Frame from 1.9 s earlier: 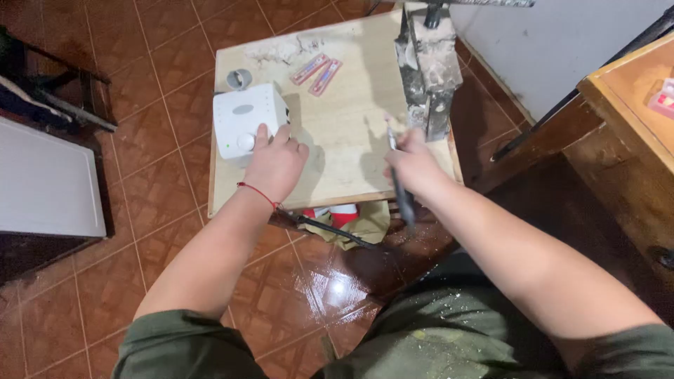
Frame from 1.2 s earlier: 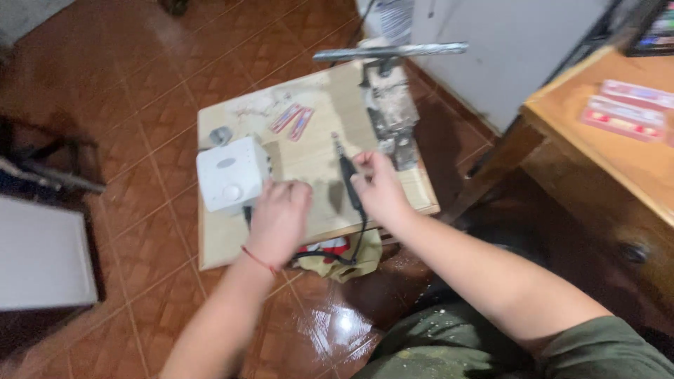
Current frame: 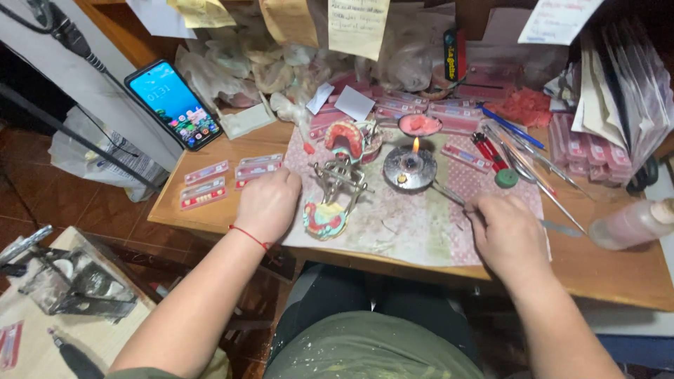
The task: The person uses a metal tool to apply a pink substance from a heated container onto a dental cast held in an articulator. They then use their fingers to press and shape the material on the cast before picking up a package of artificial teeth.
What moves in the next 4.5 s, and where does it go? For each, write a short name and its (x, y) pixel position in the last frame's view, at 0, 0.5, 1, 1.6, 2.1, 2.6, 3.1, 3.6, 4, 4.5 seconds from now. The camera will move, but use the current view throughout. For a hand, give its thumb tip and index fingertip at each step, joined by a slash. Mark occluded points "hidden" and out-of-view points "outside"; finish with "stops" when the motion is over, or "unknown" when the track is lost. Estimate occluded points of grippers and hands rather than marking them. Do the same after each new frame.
metal wax spatula: (453, 196) (477, 206) (452, 196) (475, 153) (473, 158) stops
articulator with dental casts: (339, 179) (339, 179) (339, 179) (349, 190) (351, 193) (358, 192) (365, 185) stops
round metal alcohol burner: (410, 169) (410, 169) (423, 162) (416, 149) stops
left hand: (291, 188)/(289, 192) (306, 160)/(288, 170) (310, 99)/(300, 84) (348, 181)/(361, 124) (356, 162)/(359, 151) (363, 155)/(365, 143) (359, 139)/(361, 133) (359, 141)/(362, 135) (358, 145)/(363, 132) (355, 147)/(359, 137)
right hand: (471, 215)/(471, 210) (461, 200)/(478, 185) (423, 189)/(460, 176) (449, 163)/(456, 155) (469, 151)/(461, 145) (470, 155)/(462, 148) (479, 153)/(466, 149) stops

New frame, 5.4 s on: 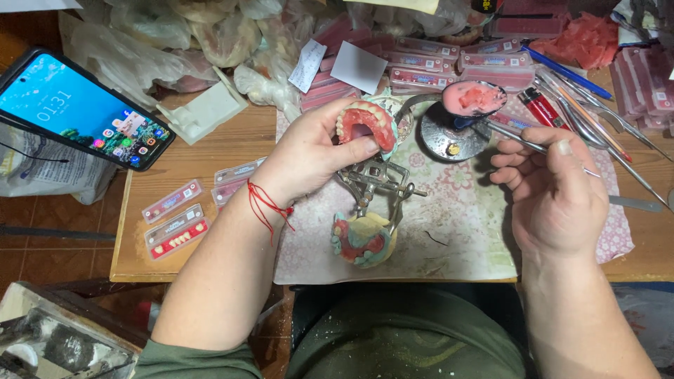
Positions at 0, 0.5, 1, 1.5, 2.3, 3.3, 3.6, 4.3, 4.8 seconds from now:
metal wax spatula: (540, 148) (540, 150) (540, 150) (541, 149) (541, 151) (552, 136) (551, 139) (546, 144) (544, 145)
right hand: (558, 143)/(532, 136) (557, 142)/(531, 138) (555, 143)/(530, 138) (556, 142)/(530, 137) (558, 144)/(530, 138) (587, 141)/(558, 129) (584, 143)/(557, 134) (574, 149)/(551, 139) (578, 149)/(550, 140)

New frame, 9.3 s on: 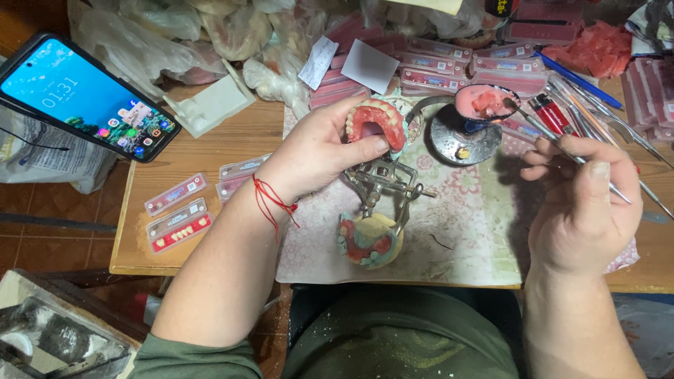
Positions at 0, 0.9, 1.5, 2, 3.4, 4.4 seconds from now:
right hand: (597, 160)/(571, 145) (595, 164)/(570, 149) (600, 171)/(573, 162) (597, 170)/(572, 160) (602, 163)/(566, 150) (583, 156)/(550, 143)

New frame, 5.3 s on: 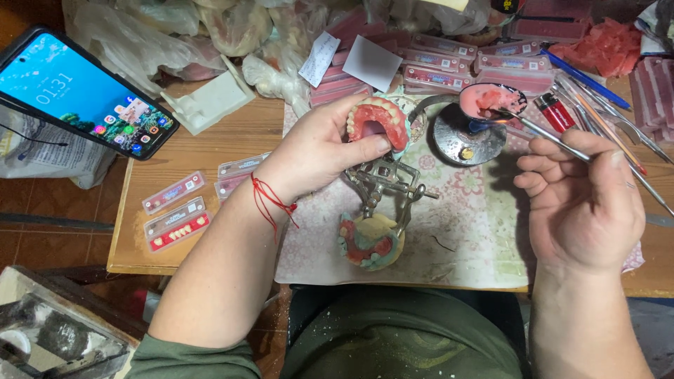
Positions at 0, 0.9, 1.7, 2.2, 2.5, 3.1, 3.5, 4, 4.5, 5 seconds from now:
metal wax spatula: (563, 146) (574, 148) (570, 161) (470, 271) (460, 280) (446, 293) (441, 292) (444, 296) (503, 249) (596, 144)
right hand: (609, 154)/(570, 138) (619, 156)/(581, 143) (628, 170)/(587, 165) (501, 275)/(465, 269) (478, 292)/(451, 280) (462, 315)/(435, 299) (458, 311)/(431, 299) (466, 318)/(438, 307) (528, 278)/(511, 262) (634, 134)/(593, 132)

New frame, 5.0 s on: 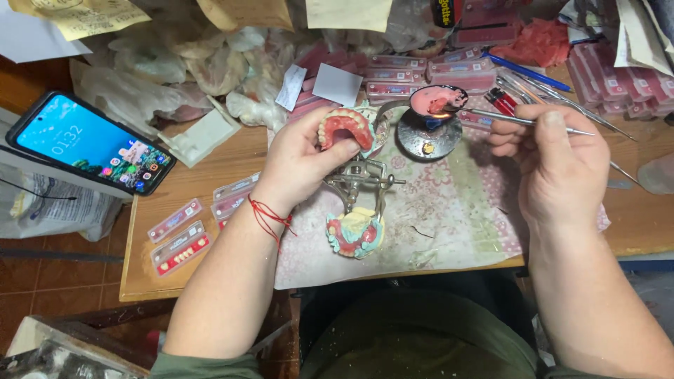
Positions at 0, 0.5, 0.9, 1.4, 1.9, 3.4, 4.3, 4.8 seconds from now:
metal wax spatula: (523, 122) (529, 148) (435, 238) (436, 248) (433, 250) (430, 256) (457, 234) (525, 136)
left hand: (360, 144)/(359, 126) (355, 138)/(353, 115) (355, 137)/(351, 113) (357, 139)/(352, 111) (355, 138)/(352, 111) (356, 140)/(353, 115) stops
right hand: (547, 108)/(521, 113) (559, 140)/(529, 140) (457, 241)/(435, 239) (453, 253)/(433, 249) (450, 255)/(431, 253) (447, 266)/(426, 258) (477, 242)/(460, 235) (536, 139)/(519, 132)

